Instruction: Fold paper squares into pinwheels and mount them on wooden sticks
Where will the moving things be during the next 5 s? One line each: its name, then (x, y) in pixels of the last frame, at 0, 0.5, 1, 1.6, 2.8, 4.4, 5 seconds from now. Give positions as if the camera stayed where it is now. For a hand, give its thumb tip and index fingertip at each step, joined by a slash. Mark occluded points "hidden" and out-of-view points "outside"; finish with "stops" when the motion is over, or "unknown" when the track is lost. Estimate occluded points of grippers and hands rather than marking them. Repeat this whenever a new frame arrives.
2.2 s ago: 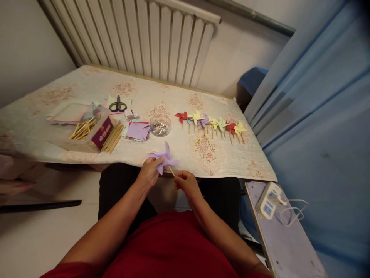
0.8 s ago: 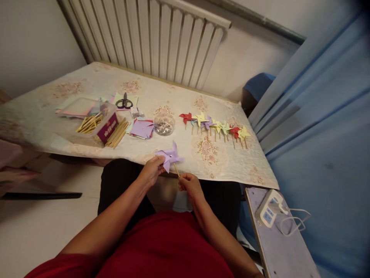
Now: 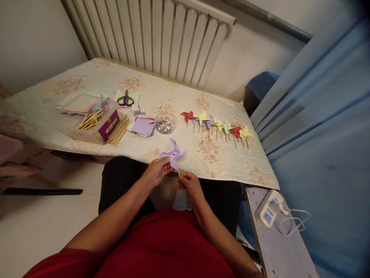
purple paper pinwheel: (174, 154) (175, 154) (174, 155) (173, 149) (189, 113) (184, 108) (188, 112)
left hand: (171, 158)/(171, 159) (174, 159)/(172, 161) (182, 167)/(178, 169) (181, 161)/(177, 164) (154, 147)/(153, 149) stops
right hand: (178, 176)/(179, 179) (178, 176)/(179, 178) (177, 176)/(178, 178) (178, 174)/(180, 176) (188, 130)/(186, 131) (187, 126)/(184, 127) (190, 128)/(188, 129)

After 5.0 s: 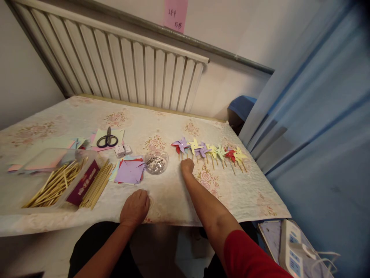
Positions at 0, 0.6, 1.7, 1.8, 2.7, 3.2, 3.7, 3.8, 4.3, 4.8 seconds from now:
right hand: (186, 161)/(183, 162) (184, 160)/(183, 161) (190, 164)/(189, 166) (189, 164)/(190, 164) (193, 164)/(191, 162) (192, 162)/(189, 162) (191, 160)/(194, 160) (193, 160)/(193, 160) (197, 161)/(196, 162) (207, 167)/(207, 168)

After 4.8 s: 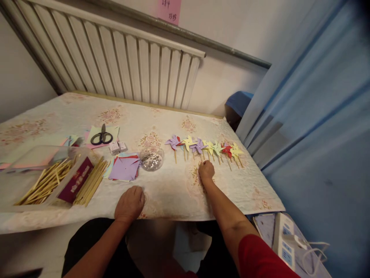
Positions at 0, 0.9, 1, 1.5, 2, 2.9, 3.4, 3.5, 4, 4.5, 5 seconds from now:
right hand: (203, 163)/(203, 165) (207, 163)/(205, 163) (207, 162)/(205, 162) (202, 161)/(201, 161) (201, 162)/(200, 161) (189, 158)/(190, 159) (185, 159)/(187, 160) (186, 159)/(187, 161) (188, 158)/(190, 160) stops

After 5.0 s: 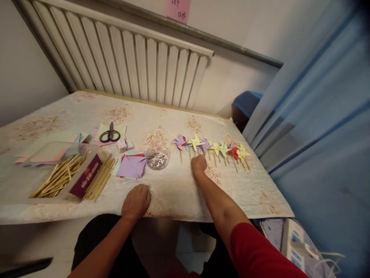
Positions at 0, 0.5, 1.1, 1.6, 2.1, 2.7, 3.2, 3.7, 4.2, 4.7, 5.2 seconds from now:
purple paper pinwheel: (179, 142) (179, 142) (179, 142) (179, 142) (179, 140) (183, 140) (183, 141) (179, 142) (179, 143) (183, 140) (189, 139)
right hand: (196, 158)/(197, 158) (181, 159)/(183, 161) (181, 155)/(183, 156) (181, 157)/(182, 157) (182, 156)/(182, 158) (183, 155)/(184, 157) (184, 156)/(184, 157) (182, 157)/(184, 160) (182, 159)/(183, 161) (185, 158)/(184, 159) (188, 157)/(187, 158)

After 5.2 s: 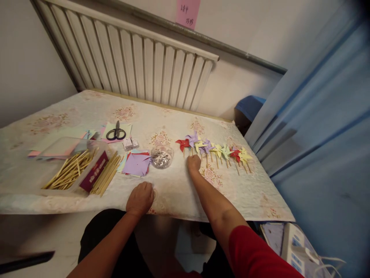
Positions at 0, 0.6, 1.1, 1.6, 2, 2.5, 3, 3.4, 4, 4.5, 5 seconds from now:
purple paper pinwheel: (193, 140) (188, 141) (187, 141) (189, 141) (192, 142) (190, 143) (190, 143) (190, 143) (188, 141) (186, 141) (185, 142)

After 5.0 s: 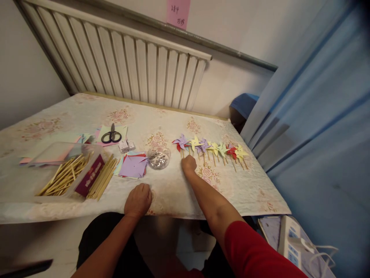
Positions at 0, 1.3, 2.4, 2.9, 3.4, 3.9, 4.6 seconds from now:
right hand: (185, 159)/(185, 160) (186, 159)/(186, 159) (188, 161)/(188, 161) (188, 161)/(189, 161) (188, 160)/(189, 160) (188, 159)/(189, 160) (190, 171)/(187, 172)

